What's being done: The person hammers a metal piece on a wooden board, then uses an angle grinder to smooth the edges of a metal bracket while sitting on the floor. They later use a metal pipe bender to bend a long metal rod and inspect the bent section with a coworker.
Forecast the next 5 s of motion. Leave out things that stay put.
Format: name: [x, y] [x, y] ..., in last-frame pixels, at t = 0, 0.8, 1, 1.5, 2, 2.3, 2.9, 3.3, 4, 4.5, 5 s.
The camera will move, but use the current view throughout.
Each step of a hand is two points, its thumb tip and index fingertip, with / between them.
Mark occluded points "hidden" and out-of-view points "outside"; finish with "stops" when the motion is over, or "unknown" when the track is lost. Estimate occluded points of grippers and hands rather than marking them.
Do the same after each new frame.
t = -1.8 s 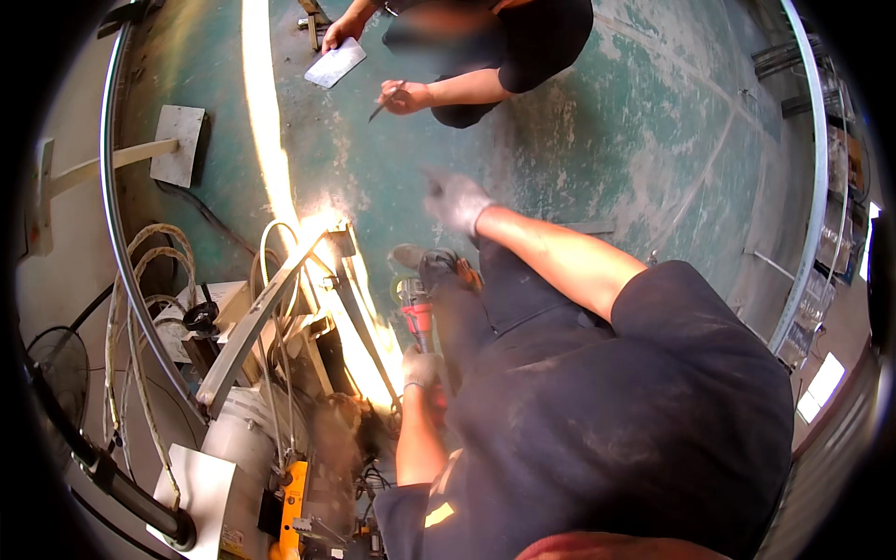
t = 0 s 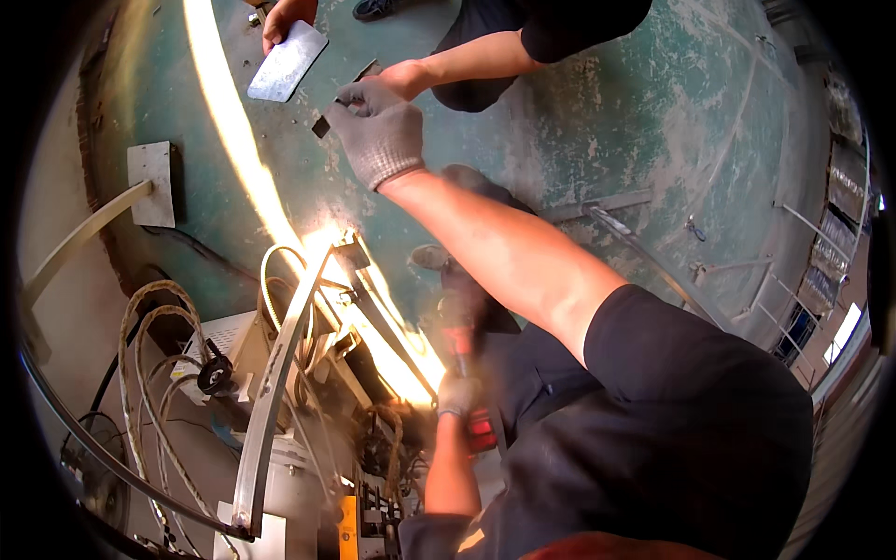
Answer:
red and black cordless angle grinder: [459, 343] [454, 337] [452, 332] [456, 331] stops
left hand: [477, 383]/[474, 372] [470, 381]/[466, 368] [468, 376]/[464, 364] [466, 369]/[466, 362] stops
right hand: [338, 104]/[348, 98] [371, 99]/[376, 103] [457, 202]/[459, 199] [518, 263]/[522, 263] [517, 268]/[519, 264] [517, 270]/[520, 266] stops

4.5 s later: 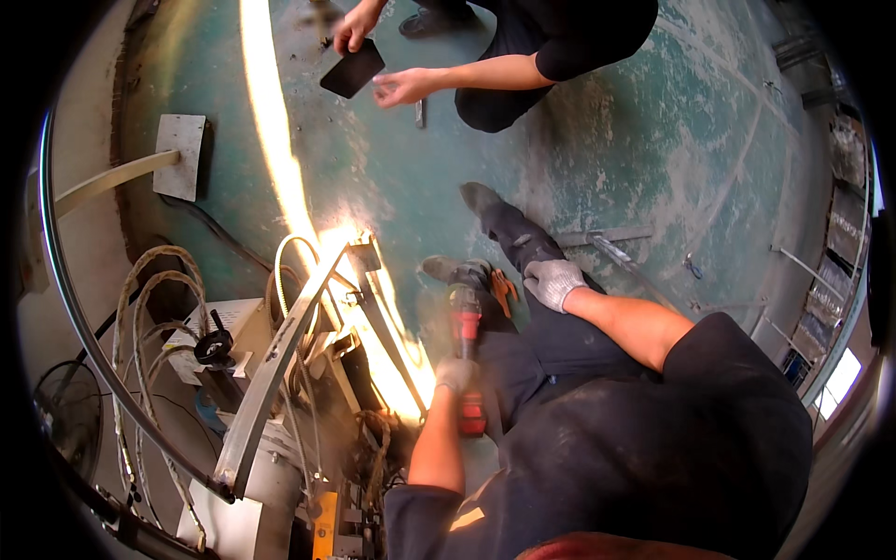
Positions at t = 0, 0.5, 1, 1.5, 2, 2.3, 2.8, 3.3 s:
red and black cordless angle grinder: [465, 329] [464, 328] [462, 326] [459, 325] [461, 321] [456, 321] [427, 307] [393, 348]
left hand: [472, 370]/[470, 362] [471, 368]/[471, 360] [474, 365]/[472, 359] [470, 365]/[469, 357] [475, 362]/[471, 354] [476, 359]/[469, 351] [460, 329]/[461, 325] [422, 340]/[425, 334]
right hand: [529, 279]/[531, 275] [531, 279]/[534, 277] [532, 278]/[535, 274] [533, 278]/[535, 273] [533, 276]/[534, 270] [531, 281]/[532, 273] [483, 349]/[484, 315] [463, 386]/[428, 340]

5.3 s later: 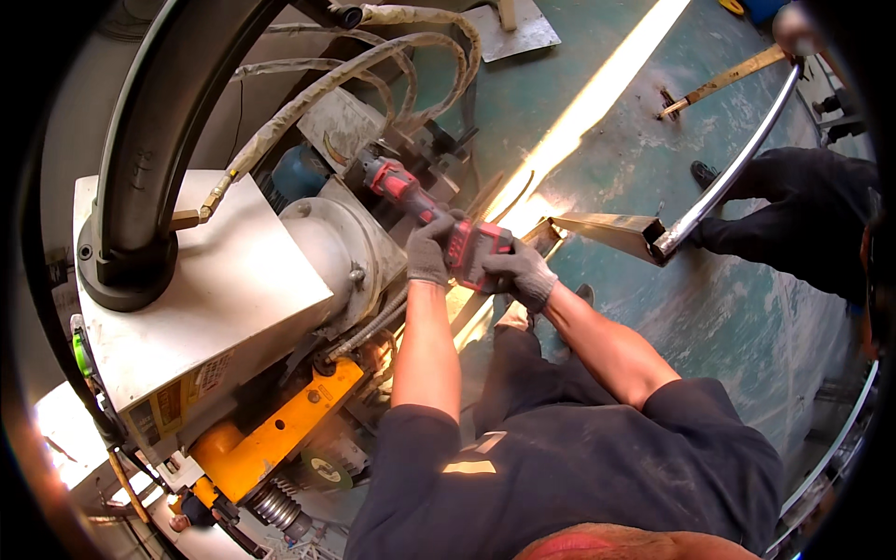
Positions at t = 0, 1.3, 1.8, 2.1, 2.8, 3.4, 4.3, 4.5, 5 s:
red and black cordless angle grinder: [420, 204] [397, 207] [398, 195] [403, 203] stops
left hand: [447, 217]/[448, 205] [482, 319]/[475, 311] [480, 334]/[473, 325] [454, 398]/[460, 400] [432, 421]/[434, 421] [404, 420]/[399, 423] [420, 428]/[421, 426] [411, 427]/[412, 424] [492, 426]/[491, 416]
right hand: [486, 259]/[479, 235] [429, 264]/[436, 244] [449, 249]/[458, 211] [306, 322]/[288, 300] [65, 329]/[60, 302] [84, 406]/[80, 377] unknown

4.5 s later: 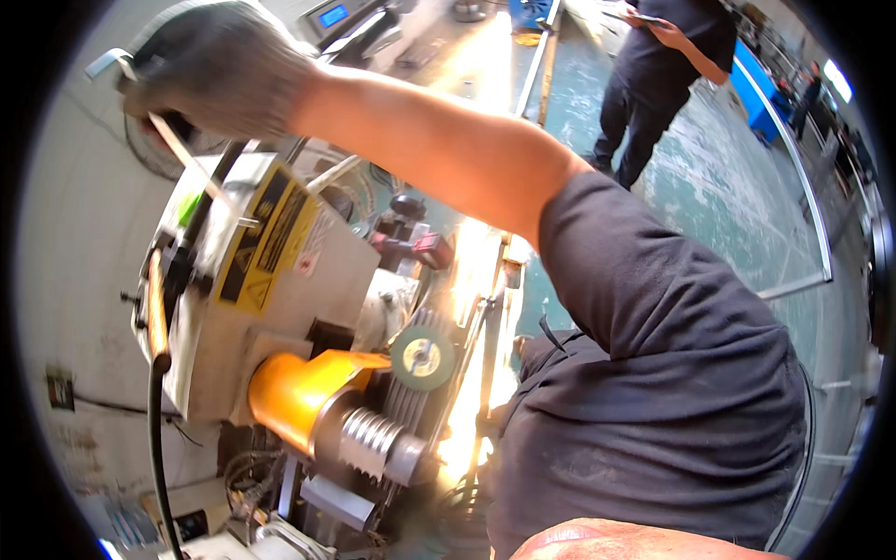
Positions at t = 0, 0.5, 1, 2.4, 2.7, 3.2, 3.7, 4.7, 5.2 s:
long L-shaped hex key: [175, 144] [612, 141] [620, 103] [497, 17] [504, 38] [526, 48] [542, 53] [553, 56] [546, 50]
metal stop block: hidden [561, 24] [561, 24] [548, 28] [551, 34] [580, 45] [585, 44] stops
left hand: [494, 445]/[494, 446] [551, 337]/[545, 338] [574, 108]/[569, 105] [555, 41]/[538, 38] [561, 38]/[540, 31] [564, 40]/[560, 39] [562, 42]/[562, 40] [567, 42]/[562, 42] [573, 44]/[563, 42]
right hand: [177, 113]/[179, 106] [596, 106]/[588, 109] [609, 79]/[606, 79] [513, 26]/[517, 27] [519, 40]/[520, 41] [541, 42]/[541, 45] [551, 45]/[554, 48] [559, 50]/[558, 57] [553, 45]/[556, 44]

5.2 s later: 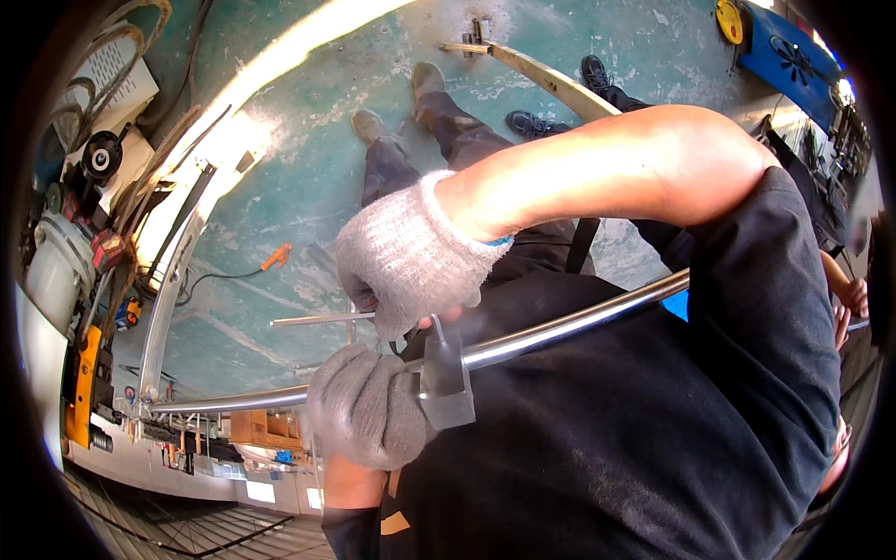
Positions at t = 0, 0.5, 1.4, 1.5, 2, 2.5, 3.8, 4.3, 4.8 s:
long L-shaped hex key: [353, 316] [353, 328] [277, 341] [275, 342] hidden hidden [509, 229] [498, 266] [496, 281]
metal stop block: [445, 381] [449, 380] [418, 345] [417, 346] [431, 361] [439, 350] [434, 346] [437, 348] [432, 319]
left hand: [432, 373]/[406, 369] [396, 373]/[400, 376] [413, 342]/[403, 344] [417, 343]/[407, 348] [486, 341]/[398, 347] [434, 314]/[415, 348] [430, 316]/[410, 348] [402, 404]/[381, 350] [401, 349]/[426, 316]
right hand: [400, 327]/[424, 318] [397, 337]/[424, 328] [275, 356]/[312, 322] [278, 357]/[313, 323] [298, 340]/[314, 326] [243, 354]/[270, 330] [538, 239]/[499, 229] [499, 289]/[489, 251] [511, 298]/[496, 265]

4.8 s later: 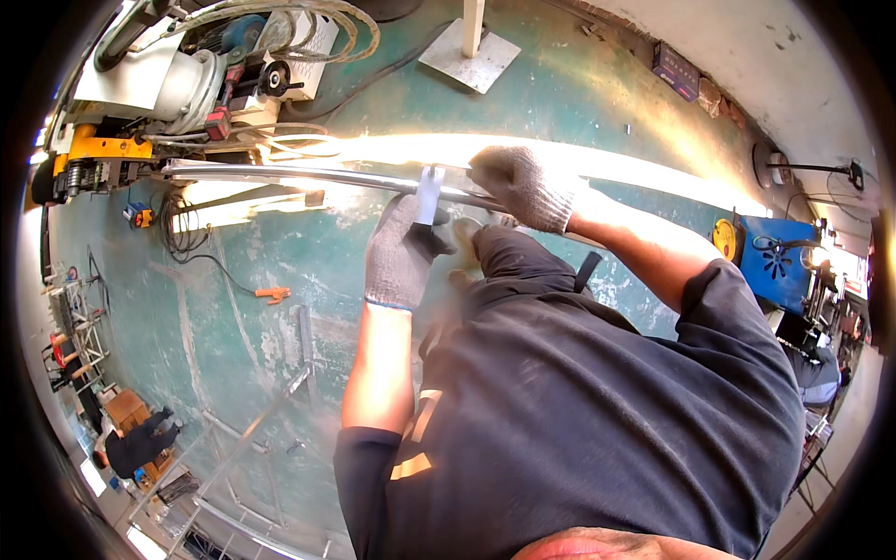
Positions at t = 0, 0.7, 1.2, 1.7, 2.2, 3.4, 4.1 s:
long L-shaped hex key: [473, 171] [453, 170] [490, 184] [483, 162] [476, 96] [446, 132] [465, 139]
left hand: [401, 200]/[424, 199] [410, 204]/[424, 208] [409, 211]/[429, 202] [411, 214]/[430, 208] [410, 212]/[425, 216] [426, 202]/[437, 216] [456, 199]/[457, 220]
right hand: [477, 176]/[476, 172] [458, 167]/[449, 159] [432, 168]/[432, 171] [445, 136]/[444, 147] [482, 57]/[474, 55] [447, 98]/[444, 69] [498, 89]/[496, 94]

